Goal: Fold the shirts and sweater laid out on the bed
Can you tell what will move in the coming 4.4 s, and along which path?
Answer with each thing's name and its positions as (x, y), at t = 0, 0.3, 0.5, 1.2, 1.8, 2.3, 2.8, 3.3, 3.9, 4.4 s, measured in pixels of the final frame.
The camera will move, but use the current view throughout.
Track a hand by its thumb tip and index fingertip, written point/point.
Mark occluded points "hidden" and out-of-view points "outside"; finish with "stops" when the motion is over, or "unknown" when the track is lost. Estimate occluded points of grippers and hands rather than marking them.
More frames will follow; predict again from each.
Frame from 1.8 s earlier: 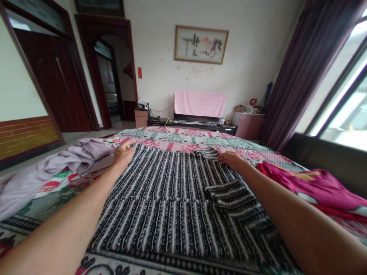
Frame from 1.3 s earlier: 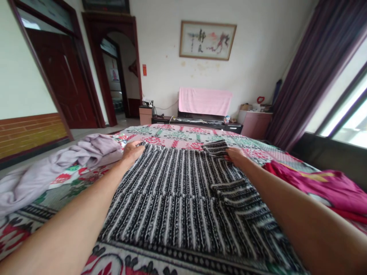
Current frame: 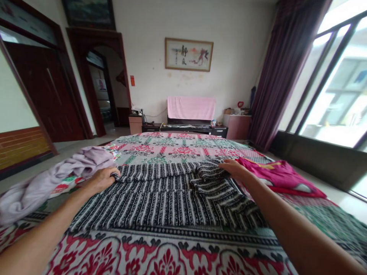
black and white striped knit sweater: (171, 194) (163, 195) (160, 196) (160, 194) (166, 192) stops
right hand: (218, 167)/(219, 164) (209, 175)/(208, 168) (205, 181)/(203, 178) (199, 168)/(202, 174) (195, 178)/(193, 172) (204, 173)/(196, 171) (199, 169)/(197, 171) (198, 173)/(195, 173) (196, 172)/(192, 174) (183, 182)/(178, 180)

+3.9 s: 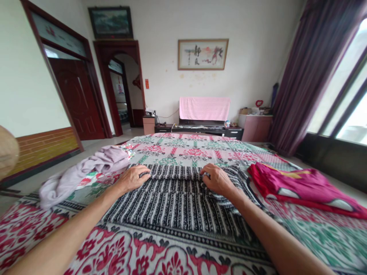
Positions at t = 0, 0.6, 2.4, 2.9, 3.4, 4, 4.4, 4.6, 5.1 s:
black and white striped knit sweater: (179, 194) (177, 194) (171, 195) (173, 192) (173, 191) (171, 191) (174, 195) stops
left hand: (149, 175)/(151, 173) (153, 180)/(157, 175) (139, 169)/(138, 166) (215, 184)/(212, 179) (207, 176)/(211, 176) (204, 181)/(213, 179) (194, 178)/(207, 170) (193, 175)/(194, 176) (190, 178)/(196, 173)
right hand: (207, 176)/(202, 178) (193, 185)/(188, 183) (224, 165)/(217, 162) (236, 169)/(232, 166) unknown

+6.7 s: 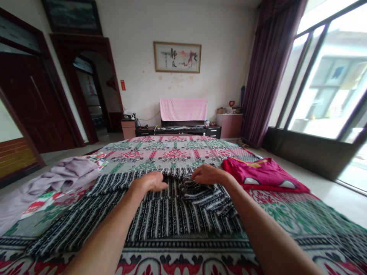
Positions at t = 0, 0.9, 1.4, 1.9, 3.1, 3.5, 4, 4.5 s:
left hand: (168, 185)/(161, 186) (161, 181)/(163, 171) (155, 179)/(162, 172) (159, 188)/(172, 177) (161, 190)/(167, 183) (178, 189)/(185, 181) (178, 190)/(185, 188) (178, 191)/(186, 189)

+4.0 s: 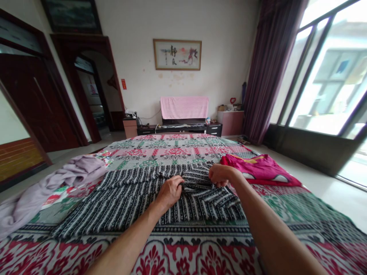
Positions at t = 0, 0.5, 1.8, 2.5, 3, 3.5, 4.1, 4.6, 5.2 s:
left hand: (179, 185)/(186, 183) (179, 185)/(186, 183) (109, 176)/(106, 181) (110, 175)/(110, 177) (109, 176)/(111, 171) (141, 170)/(138, 165) unknown
right hand: (214, 185)/(211, 184) (205, 186)/(205, 188) (178, 177)/(177, 182) (179, 177)/(177, 181) (179, 177)/(177, 181) (179, 176)/(176, 178) (173, 178)/(171, 181) stops

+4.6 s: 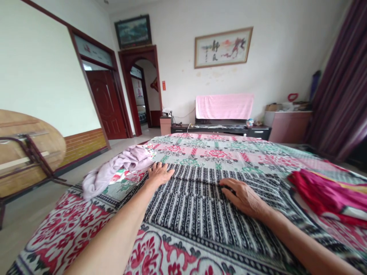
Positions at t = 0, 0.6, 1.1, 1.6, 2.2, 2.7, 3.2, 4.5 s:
black and white striped knit sweater: (201, 198) (204, 199) (208, 199) (207, 200) (207, 200) (218, 202) (233, 206) (229, 204)
left hand: (173, 169)/(168, 167) (154, 164)/(150, 168) (151, 166)/(144, 174) (152, 170)/(147, 170) (151, 167)/(147, 171) (183, 160)/(180, 160) (200, 173)/(199, 172) (183, 183)/(183, 181)
right hand: (224, 188)/(219, 186) (224, 188)/(220, 187) (225, 189)/(220, 187) (226, 189)/(220, 187) (226, 189)/(220, 188) (228, 190)/(222, 189) (227, 191)/(222, 191) (220, 194)/(212, 192)

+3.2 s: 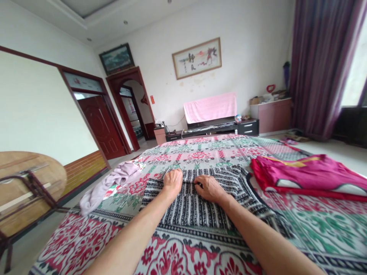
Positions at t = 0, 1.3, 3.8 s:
black and white striped knit sweater: (204, 197) (195, 195) (195, 195)
left hand: (176, 175)/(177, 174) (159, 186)/(161, 185) (157, 192)/(152, 201)
right hand: (197, 186)/(195, 186) (188, 189)/(182, 189) (185, 172)/(185, 168)

